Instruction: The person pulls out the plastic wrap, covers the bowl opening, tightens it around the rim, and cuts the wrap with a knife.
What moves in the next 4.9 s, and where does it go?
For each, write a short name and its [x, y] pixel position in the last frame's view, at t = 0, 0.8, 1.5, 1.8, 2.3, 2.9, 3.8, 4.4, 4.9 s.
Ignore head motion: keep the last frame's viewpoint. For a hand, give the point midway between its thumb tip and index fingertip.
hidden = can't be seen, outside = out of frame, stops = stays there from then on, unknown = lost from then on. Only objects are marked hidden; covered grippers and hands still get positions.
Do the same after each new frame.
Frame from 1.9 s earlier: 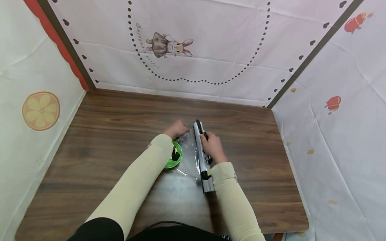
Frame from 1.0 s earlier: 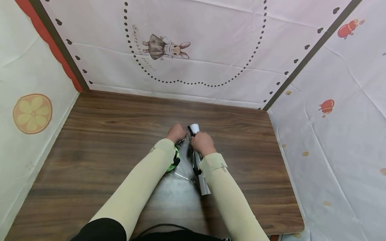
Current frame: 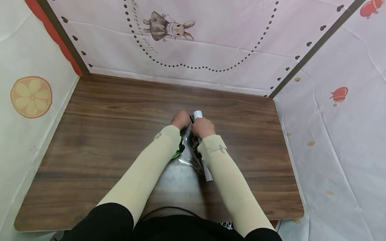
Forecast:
black and silver utility knife: [194, 123] [194, 127] [195, 131] [195, 132] [199, 139] [202, 148] [211, 166] [218, 182] [221, 192]
right hand: [190, 128] [190, 130] [192, 133] [193, 134] [196, 140] [201, 151] [206, 170] [211, 186] [214, 194]

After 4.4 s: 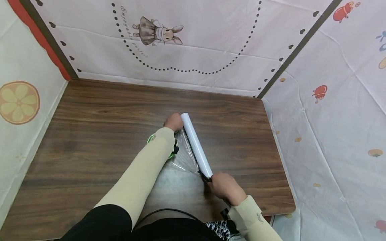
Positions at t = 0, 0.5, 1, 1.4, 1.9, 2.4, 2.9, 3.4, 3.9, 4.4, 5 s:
black and silver utility knife: [210, 181] [214, 191] [215, 193] [216, 195] [215, 181] [224, 166] [225, 163] [222, 162] [220, 160] [219, 157] [220, 153]
left hand: [172, 122] [172, 122] [171, 122] [172, 121] [172, 119] [170, 119] [168, 118] [165, 119] [161, 120] [155, 123] [151, 122]
right hand: [204, 185] [207, 193] [208, 195] [207, 197] [207, 185] [212, 168] [212, 163] [210, 161] [210, 159] [209, 157] [209, 151]

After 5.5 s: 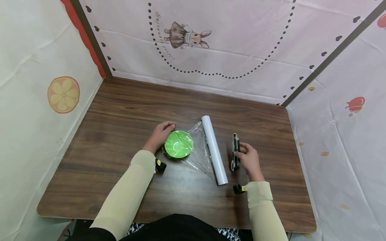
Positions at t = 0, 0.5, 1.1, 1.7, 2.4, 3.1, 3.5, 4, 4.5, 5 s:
green bowl: [179, 145] [179, 145] [179, 145] [179, 145] [184, 143] [181, 141] [181, 143] [183, 141] [183, 142] [187, 148]
white roll of plastic wrap: [214, 150] [214, 150] [214, 150] [214, 150] [214, 149] [217, 148] [221, 149] [224, 148] stops
right hand: [228, 147] [230, 146] [233, 148] [234, 147] [209, 138] [208, 138] [213, 140] stops

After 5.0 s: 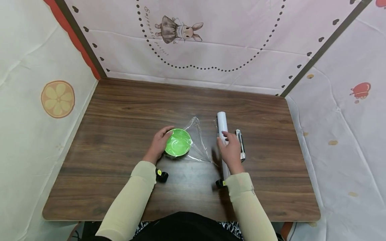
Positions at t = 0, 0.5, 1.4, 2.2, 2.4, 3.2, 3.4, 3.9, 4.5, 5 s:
green bowl: [178, 143] [178, 143] [179, 143] [185, 141] [188, 140] [190, 148] [190, 150] [192, 149] [192, 147] [184, 136]
clear sheet of plastic wrap: [193, 143] [191, 141] [184, 139] [186, 137] [188, 137] [189, 145] [190, 149] [192, 149] [192, 148] [184, 136]
left hand: [166, 129] [172, 127] [165, 128] [166, 130] [168, 130] [182, 125] [188, 134] [183, 133] [181, 131] [170, 127]
right hand: [212, 134] [188, 147] [182, 140] [188, 134] [189, 132] [190, 137] [189, 137] [193, 137] [196, 130] [200, 126]

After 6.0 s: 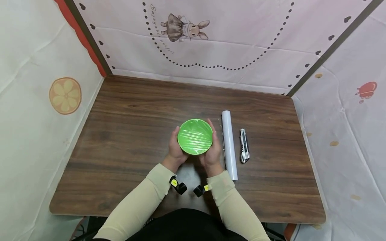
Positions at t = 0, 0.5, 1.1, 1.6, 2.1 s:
left hand: [178, 125] [181, 125] [178, 128] [177, 131] [177, 134]
right hand: [203, 125] [206, 126] [202, 131] [202, 132] [200, 136]

